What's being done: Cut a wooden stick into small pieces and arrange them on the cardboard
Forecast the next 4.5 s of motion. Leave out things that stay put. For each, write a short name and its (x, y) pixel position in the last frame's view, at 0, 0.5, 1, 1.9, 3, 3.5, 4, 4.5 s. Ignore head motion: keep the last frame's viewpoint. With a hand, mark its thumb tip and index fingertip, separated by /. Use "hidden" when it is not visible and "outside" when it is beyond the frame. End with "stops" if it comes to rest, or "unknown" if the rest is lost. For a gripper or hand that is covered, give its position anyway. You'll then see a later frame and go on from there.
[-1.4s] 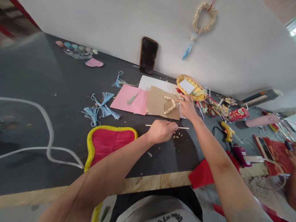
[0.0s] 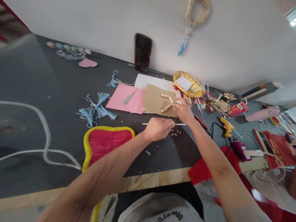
thin wooden stick: (164, 125) (164, 124) (164, 125) (165, 126) (161, 119) (159, 113) (167, 90) (172, 112)
pink hand fan with yellow rim: (107, 150) (107, 150) (107, 150) (107, 150) (107, 150) (107, 150) (110, 153) (118, 161)
left hand: (172, 125)/(171, 126) (172, 125)/(172, 126) (173, 125)/(172, 126) (172, 126)/(172, 128) (169, 121)/(173, 119) (169, 117)/(173, 116) (179, 93)/(180, 91) (176, 104)/(175, 105)
right hand: (177, 107)/(170, 105) (175, 107)/(168, 106) (173, 109)/(166, 109) (190, 120)/(179, 119) (201, 117)/(197, 117) (198, 119)/(200, 129) (129, 165)/(124, 153) (140, 182)/(133, 170)

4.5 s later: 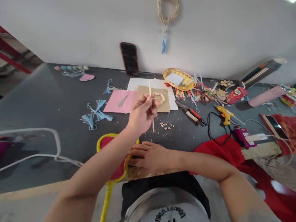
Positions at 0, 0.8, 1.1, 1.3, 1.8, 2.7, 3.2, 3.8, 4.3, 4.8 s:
thin wooden stick: (152, 106) (155, 130) (156, 129) (157, 130) (156, 130) (156, 128) (156, 126) (156, 128) stops
red-handled pruning shears: (190, 113) (190, 113) (188, 108) (189, 108) (197, 101) (182, 111) (179, 114) (177, 116) stops
pink hand fan with yellow rim: (116, 156) (121, 147) stops
left hand: (154, 97)/(154, 99) (163, 120)/(167, 115) (163, 121)/(166, 116) (163, 122)/(166, 118) (163, 122)/(166, 119) (162, 120)/(164, 116) (160, 118)/(162, 114) (161, 121)/(163, 117) (162, 121)/(163, 118) (164, 123)/(165, 121)
right hand: (136, 173)/(129, 163) (186, 115)/(189, 114) (187, 115)/(190, 115) (188, 113)/(190, 116) (197, 107)/(198, 109) (185, 120)/(182, 119) (184, 123)/(180, 121) (184, 124)/(178, 122) (183, 124)/(178, 122) (180, 125)/(175, 113)

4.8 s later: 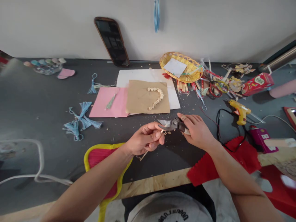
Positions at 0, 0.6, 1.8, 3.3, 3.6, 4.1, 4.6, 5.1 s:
left hand: (160, 135)/(162, 131) (161, 133)/(162, 131) (161, 133)/(164, 133) (160, 138)/(164, 138) (160, 140)/(165, 141) (161, 131)/(161, 130) (161, 135)/(163, 135) (160, 137)/(163, 138)

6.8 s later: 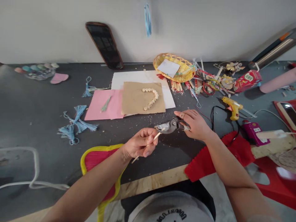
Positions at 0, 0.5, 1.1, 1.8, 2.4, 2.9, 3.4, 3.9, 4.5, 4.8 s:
thin wooden stick: (148, 146) (145, 141) (150, 146) (149, 148) (150, 147) (148, 143) (154, 148) (147, 123) (142, 120) (144, 122)
red-handled pruning shears: (178, 125) (190, 106) (191, 108) (191, 108) (191, 108) (191, 108) (192, 108) (206, 99) (185, 112) (180, 117)
left hand: (152, 139)/(154, 145) (151, 131)/(158, 125) (162, 137)/(167, 134) (166, 142)/(168, 137) (166, 142)/(170, 138) (159, 132)/(165, 129) (164, 139)/(169, 134) (163, 117)/(165, 112) (157, 118)/(159, 117) (154, 118)/(157, 114)
right hand: (182, 123)/(174, 113) (187, 112)/(192, 101) (176, 127)/(173, 132) (170, 131)/(173, 135) (172, 131)/(174, 135) (188, 112)/(186, 111) (190, 112)/(192, 113) (206, 100)/(202, 103) (185, 119)/(181, 114) (182, 122)/(177, 119)

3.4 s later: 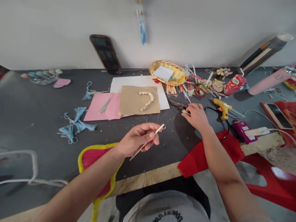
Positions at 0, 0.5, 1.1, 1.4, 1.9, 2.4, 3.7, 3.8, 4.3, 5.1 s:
thin wooden stick: (147, 142) (140, 121) (137, 119) (138, 120) (139, 123) (140, 123) (144, 127) (144, 128) (144, 125) (147, 133)
red-handled pruning shears: (184, 109) (194, 99) (176, 111) (171, 116) (169, 117) (169, 117) (171, 120) (171, 121) (172, 118) (172, 122)
left hand: (156, 134)/(161, 130) (155, 115)/(157, 111) (150, 117)/(153, 116) (147, 116)/(151, 113) (152, 119)/(154, 119) (154, 121)/(155, 121) (159, 121)/(158, 129) (158, 121)/(158, 130) (156, 120)/(158, 124) (161, 127)/(158, 131)
right hand: (183, 113)/(186, 114) (196, 101)/(193, 104) (177, 119)/(173, 114) (175, 122)/(170, 118) (172, 122)/(168, 119) (172, 123)/(169, 120) (173, 123)/(169, 113) (174, 123)/(169, 113) (174, 122)/(170, 109) (174, 123)/(168, 112)

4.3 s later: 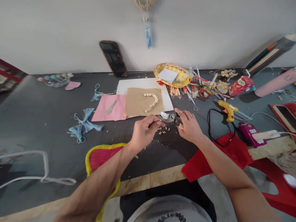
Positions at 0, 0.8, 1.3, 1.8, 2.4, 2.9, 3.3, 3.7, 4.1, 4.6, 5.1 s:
thin wooden stick: (149, 126) (152, 133) (150, 129) (152, 133) (152, 137) (153, 134) (151, 127) (153, 138) (154, 140) (155, 137) (153, 131)
red-handled pruning shears: (176, 119) (177, 123) (178, 119) (177, 123) (177, 121) (177, 124) (177, 119) (178, 124) (179, 126) (179, 123) (182, 114)
left hand: (161, 121)/(162, 125) (166, 128)/(163, 132) (166, 121)/(163, 124) (165, 128)/(162, 132) (164, 125)/(163, 130) (164, 131)/(163, 134) (164, 119)/(160, 125) (164, 130)/(162, 135) (166, 132)/(165, 139) (162, 131)/(162, 136) (161, 122)/(163, 122)
right hand: (178, 123)/(174, 110) (178, 124)/(172, 113) (179, 121)/(176, 109) (179, 123)/(173, 115) (179, 122)/(173, 114) (180, 123)/(173, 115) (180, 122)/(175, 112) (180, 125)/(172, 117) (179, 126)/(171, 115) (181, 124)/(173, 113) (180, 119)/(181, 110)

